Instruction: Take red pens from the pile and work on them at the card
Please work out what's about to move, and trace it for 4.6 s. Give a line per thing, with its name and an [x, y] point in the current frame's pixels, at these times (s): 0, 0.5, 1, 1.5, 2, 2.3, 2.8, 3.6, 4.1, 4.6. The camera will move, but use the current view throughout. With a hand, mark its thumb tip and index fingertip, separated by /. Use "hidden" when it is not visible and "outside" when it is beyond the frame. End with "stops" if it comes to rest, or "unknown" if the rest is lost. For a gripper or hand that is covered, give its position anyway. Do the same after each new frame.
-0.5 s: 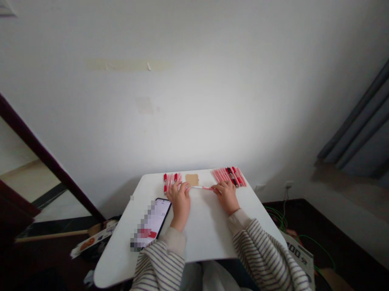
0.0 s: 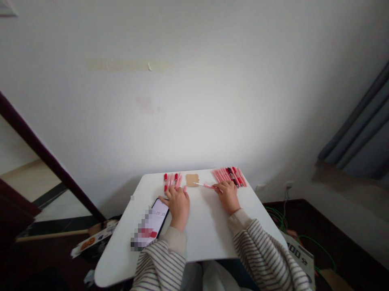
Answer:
pink-red pen: [208, 187] [209, 186] [209, 186] [207, 188] [202, 191] stops
left hand: [184, 191]/[182, 192] [183, 190]/[184, 187] [182, 190]/[184, 187] [184, 190]/[189, 187] [191, 190]/[193, 189] stops

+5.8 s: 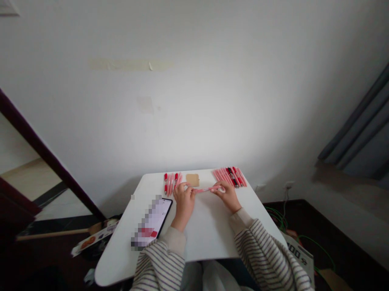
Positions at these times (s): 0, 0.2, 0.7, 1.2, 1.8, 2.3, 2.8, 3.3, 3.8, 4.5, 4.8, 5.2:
pink-red pen: [205, 191] [208, 189] [223, 189] [223, 189] [219, 183] [214, 189] [213, 190] [214, 189] [217, 185] [221, 186] [223, 189] [223, 189]
small brown card: [193, 179] [193, 179] [193, 179] [192, 186] [195, 190] [196, 191] [197, 191] [197, 191] [196, 187] [195, 183] stops
left hand: [195, 190]/[195, 191] [199, 192]/[198, 191] [200, 195]/[198, 185] [199, 197]/[199, 192] [198, 197]/[200, 195] [200, 198]/[201, 195] [200, 198]/[201, 196] [200, 198]/[201, 196] [198, 195]/[200, 191] [199, 195]/[200, 187] stops
right hand: [210, 189]/[213, 189] [218, 182]/[216, 184] [237, 176]/[234, 184] [236, 176]/[233, 184] [221, 181]/[221, 182] [209, 190]/[208, 190] [209, 190]/[208, 192] [210, 189]/[210, 191] [212, 184]/[210, 187] [218, 180]/[217, 179] [233, 175]/[227, 191] [229, 174]/[224, 187]

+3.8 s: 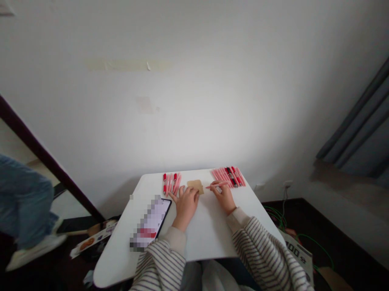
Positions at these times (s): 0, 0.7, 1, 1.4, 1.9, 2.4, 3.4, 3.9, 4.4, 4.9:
pink-red pen: [216, 185] [220, 186] [222, 189] [222, 189] [220, 183] [234, 176] hidden hidden hidden hidden
pink-red pen: [178, 184] [178, 184] [178, 184] [178, 184] [178, 184] [178, 184] [178, 184] [178, 184] [181, 182] [189, 182]
left hand: [198, 195]/[199, 191] [198, 195]/[199, 188] [199, 197]/[201, 189] [200, 198]/[201, 190] [208, 195]/[209, 188] unknown
right hand: [211, 184]/[209, 187] [217, 181]/[216, 179] [232, 175]/[226, 191] [228, 175]/[223, 187] [218, 180]/[218, 178] [231, 175]/[231, 173] [222, 178]/[217, 175] [202, 187]/[198, 186] [207, 186]/[204, 186] [209, 185]/[206, 180]

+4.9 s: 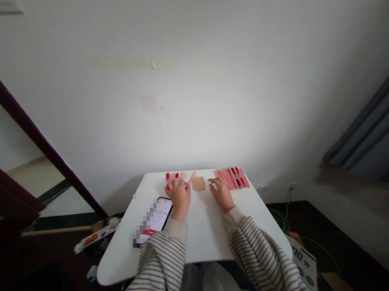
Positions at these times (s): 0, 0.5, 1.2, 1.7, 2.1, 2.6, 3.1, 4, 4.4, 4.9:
pink-red pen: [190, 180] [202, 186] [203, 186] [203, 186] [203, 187] [204, 185] [203, 185] [203, 186] [197, 185] [188, 184]
thin white pen refill: hidden hidden hidden hidden hidden hidden hidden hidden [204, 184] [193, 179]
left hand: [188, 185]/[187, 184] [199, 187]/[198, 186] [194, 188]/[197, 189] [193, 187]/[195, 187] [194, 187]/[195, 187] [193, 186]/[194, 186] [194, 185]/[194, 186] [194, 185]/[195, 186] [190, 186]/[192, 187] [185, 187]/[181, 186]
right hand: [211, 184]/[208, 180] [211, 185]/[208, 184] [213, 183]/[211, 183] [213, 185]/[213, 184] [214, 184]/[214, 185] [213, 184]/[214, 183] [214, 184]/[214, 181] [214, 184]/[214, 184] [218, 182]/[217, 182] [220, 182]/[219, 180]

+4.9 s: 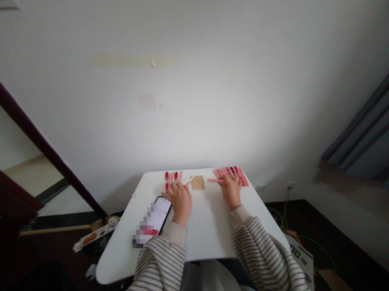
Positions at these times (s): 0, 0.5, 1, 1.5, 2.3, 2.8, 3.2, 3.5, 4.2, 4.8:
translucent pink pen barrel: [214, 180] [212, 181] [210, 186] [206, 189] [209, 189] [208, 189] [208, 188] [209, 188] [211, 186] [213, 189]
left hand: [184, 187]/[181, 185] [186, 190]/[182, 188] [193, 191]/[191, 186] [201, 193]/[199, 191] [200, 192]/[199, 193] [204, 193]/[204, 190] [204, 192]/[204, 191] [205, 192]/[204, 190] [205, 192]/[205, 192] [203, 193]/[202, 188]
right hand: [220, 181]/[219, 179] [218, 181]/[218, 181] [215, 184]/[214, 184] [212, 186]/[210, 186] [215, 185]/[213, 185] [213, 184]/[211, 184] [214, 183]/[211, 183] [214, 183]/[212, 183] [217, 183]/[215, 183] [218, 184]/[216, 185]

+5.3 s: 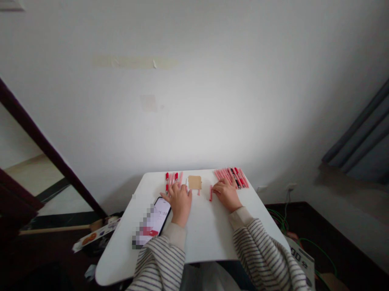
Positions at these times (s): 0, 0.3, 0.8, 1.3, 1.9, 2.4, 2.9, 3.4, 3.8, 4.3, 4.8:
pink-red pen: [188, 188] [188, 188] [187, 187] [196, 190] [196, 190] [189, 186] [186, 189] hidden hidden hidden hidden
thin white pen refill: [187, 182] [187, 182] [188, 181] [204, 186] [206, 188] [207, 185] [207, 185] [205, 187] [204, 188] [206, 186] [201, 184]
left hand: [189, 191]/[187, 188] [187, 192]/[184, 190] [183, 190]/[181, 189] [196, 190]/[195, 190] [194, 189]/[194, 189] [188, 187]/[186, 188] [184, 189]/[181, 190] [194, 192]/[193, 187] [192, 191]/[193, 190] [188, 194]/[188, 191] [188, 195]/[188, 190]
right hand: [214, 189]/[211, 191] [215, 188]/[210, 188] [216, 188]/[212, 187] [212, 188]/[209, 181] [214, 187]/[212, 188] [216, 185]/[214, 186] [215, 186]/[214, 187] [214, 187]/[212, 188] [215, 186]/[213, 188] [215, 186]/[213, 187] [211, 184]/[207, 183]

